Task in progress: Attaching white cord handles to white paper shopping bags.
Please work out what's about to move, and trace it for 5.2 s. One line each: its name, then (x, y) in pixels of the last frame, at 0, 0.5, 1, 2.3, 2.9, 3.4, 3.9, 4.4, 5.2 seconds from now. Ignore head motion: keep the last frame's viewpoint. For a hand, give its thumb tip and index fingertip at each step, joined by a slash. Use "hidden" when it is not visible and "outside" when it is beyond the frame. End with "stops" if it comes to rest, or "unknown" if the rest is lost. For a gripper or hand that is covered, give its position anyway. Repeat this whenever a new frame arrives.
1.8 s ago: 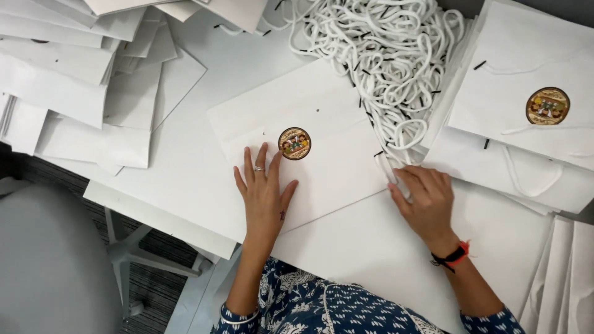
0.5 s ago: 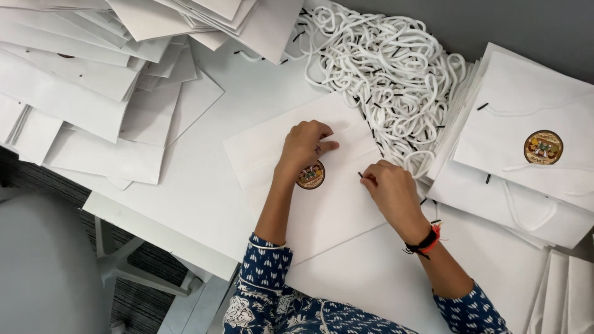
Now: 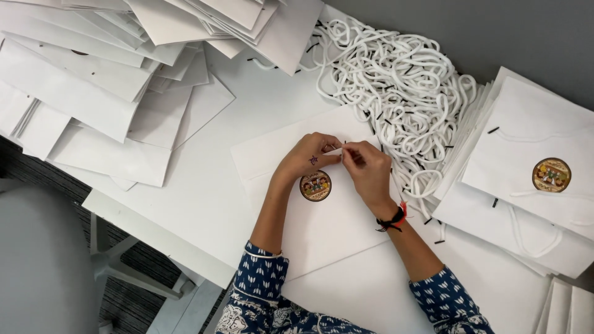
white paper bag with round logo: (317, 190) (317, 191) (317, 190) (323, 191) (333, 194) (328, 192) (330, 193) (333, 194) (337, 193)
white cord handle: (364, 151) (359, 150) (360, 143) (362, 148) (369, 162) (357, 144) (357, 146) (367, 178) (368, 180)
left hand: (340, 158)/(340, 150) (337, 148)/(340, 149) (339, 154)/(341, 154) (301, 185)/(302, 165) (312, 184)/(311, 167) (303, 179)/(303, 162) (299, 186)/(310, 162) (299, 168)/(303, 168) (298, 174)/(301, 172)
right hand: (344, 152)/(344, 146) (346, 156)/(343, 151) (341, 158)/(342, 155) (358, 153)/(359, 153) (382, 177)/(386, 138) (337, 157)/(344, 135) (329, 147)/(331, 144) (312, 176)/(309, 172) (311, 176)/(312, 175)

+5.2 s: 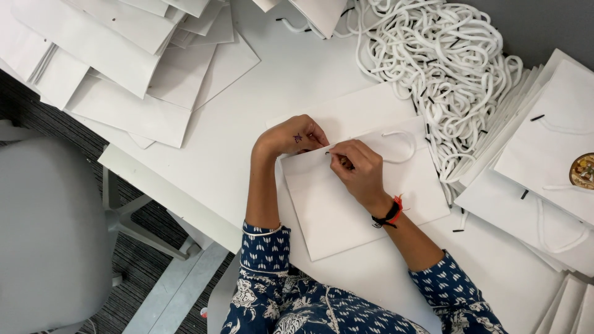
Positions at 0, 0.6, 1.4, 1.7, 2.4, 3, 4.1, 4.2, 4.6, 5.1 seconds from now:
white cord handle: (394, 160) (398, 161) (398, 163) (399, 157) hidden hidden (438, 196) stops
white cord handle: hidden hidden hidden hidden hidden hidden (441, 137) (447, 129) (482, 150) (412, 135)
left hand: (318, 149)/(322, 146) (321, 151)/(322, 150) (325, 144)/(327, 140) (332, 162)/(335, 144) (355, 179)/(372, 170) (363, 186)/(366, 183) (386, 205)/(376, 179) (385, 202)/(375, 178) (381, 200)/(375, 179) (380, 205)/(379, 184)
right hand: (333, 152)/(335, 150) (333, 153)/(332, 151) (337, 151)/(339, 137) (354, 139)/(354, 140) (400, 153)/(404, 139) (396, 175)/(394, 158) (440, 128)/(439, 124) (457, 129)/(454, 118) (482, 164)/(487, 157) (426, 138)/(424, 128)

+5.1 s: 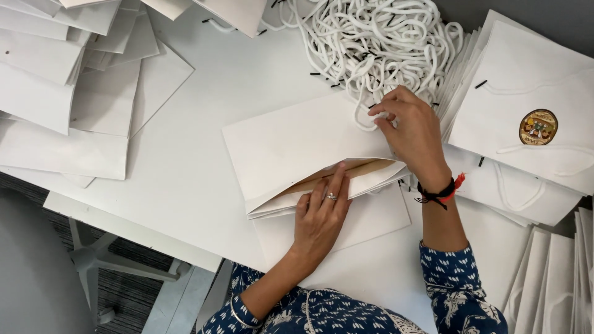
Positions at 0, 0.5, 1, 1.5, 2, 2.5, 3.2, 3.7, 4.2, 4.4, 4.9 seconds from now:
white paper bag with round logo: (316, 176) (315, 176) (315, 177) (315, 177) (315, 177) (320, 183) (323, 181) stops
white cord handle: (364, 121) (368, 128) (367, 135) (369, 131) (367, 129) (367, 124) (371, 125) stops
left hand: (347, 197)/(341, 177) (352, 198)/(341, 177) (344, 196)/(340, 178) (337, 194)/(339, 178) (337, 194)/(340, 177) (358, 186)/(344, 174) (338, 192)/(343, 176) (367, 175)/(346, 186) (369, 174)/(351, 185) (368, 174)/(351, 184) (363, 171)/(350, 178)
right hand: (378, 121)/(373, 112) (373, 134)/(364, 127) (367, 152)/(355, 149) (358, 142)/(353, 142) (356, 149)/(355, 154) (355, 153)/(351, 156) (366, 171)/(370, 164) (369, 174)/(366, 166) (371, 176)/(363, 165) (371, 174)/(361, 166) (367, 175)/(369, 165)

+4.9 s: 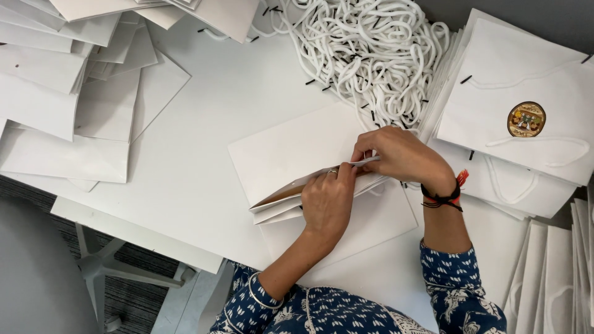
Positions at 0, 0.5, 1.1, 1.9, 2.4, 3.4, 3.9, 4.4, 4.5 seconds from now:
white paper bag with round logo: (320, 181) (323, 182) (320, 187) (316, 191) (318, 190) (306, 195) stops
white cord handle: (364, 124) (384, 129) (351, 126) (337, 146) (294, 159) (280, 163) (283, 164) (284, 157) (284, 156)
left hand: (355, 170)/(343, 177) (364, 184)/(349, 182) (360, 187)/(350, 191) (352, 188)/(349, 192) (350, 192)/(348, 189) (292, 196)/(287, 197) (284, 196)/(281, 197) (284, 198)/(279, 191) (284, 197)/(280, 189)
right hand: (359, 173)/(362, 163) (391, 120)/(384, 112) (367, 146)/(367, 141) (328, 124)/(330, 125) (303, 188)/(293, 190) (294, 168)/(287, 165) (283, 179)/(279, 178) (285, 189)/(276, 186) (285, 191)/(274, 186)

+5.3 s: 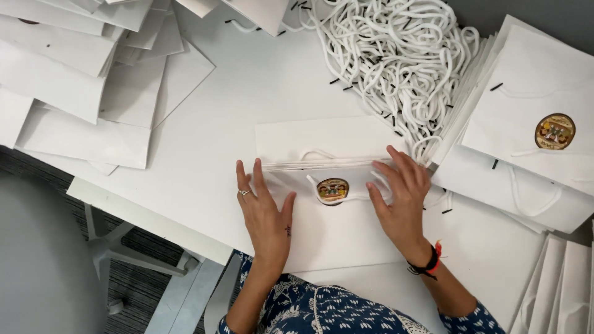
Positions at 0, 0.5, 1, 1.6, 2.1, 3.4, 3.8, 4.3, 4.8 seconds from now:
white paper bag with round logo: (334, 190) (347, 206) (462, 104) outside (590, 146) (537, 124) stops
small stack of white paper bags: hidden hidden hidden outside outside outside (224, 78) (319, 175) (311, 178)
left hand: (291, 193)/(255, 159) (273, 200)/(272, 185) (290, 103)/(259, 80) (494, 43)/(497, 42) (491, 71)/(485, 56) outside/(258, 25) (308, 180)/(308, 170) (396, 282)/(401, 283) (323, 214)/(326, 178)
right hand: (368, 184)/(372, 167) (380, 191)/(412, 158) (403, 176)/(413, 159) (454, 216)/(498, 192) (436, 190)/(436, 184) (396, 182)/(394, 173) (394, 152)/(389, 139) (392, 154)/(400, 116) (408, 126)/(404, 112)

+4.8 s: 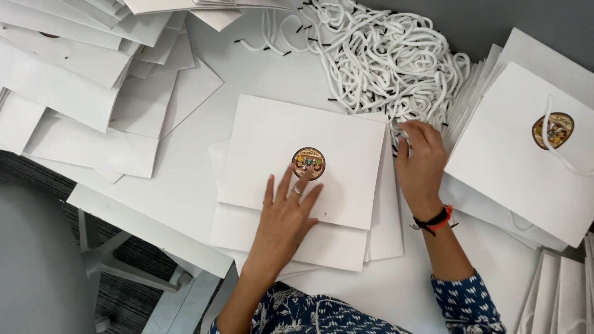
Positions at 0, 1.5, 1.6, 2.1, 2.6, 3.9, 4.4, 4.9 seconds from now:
small stack of white paper bags: (306, 184) (304, 182) (305, 182) (307, 197) stops
white cord handle: (401, 137) (340, 195) (346, 186) (373, 175) (355, 184) (345, 177) stops
left hand: (316, 220)/(321, 184) (306, 211)/(318, 199) (311, 214)/(320, 202) (319, 204)/(317, 203) (330, 211)/(318, 207) (327, 182)/(322, 184) (332, 184)/(325, 188) (334, 192)/(327, 194)
right hand: (403, 138)/(400, 125) (344, 215)/(336, 209) (348, 196)/(346, 192) (385, 168)/(385, 163) (370, 177)/(352, 177) (342, 189)/(341, 183) stops

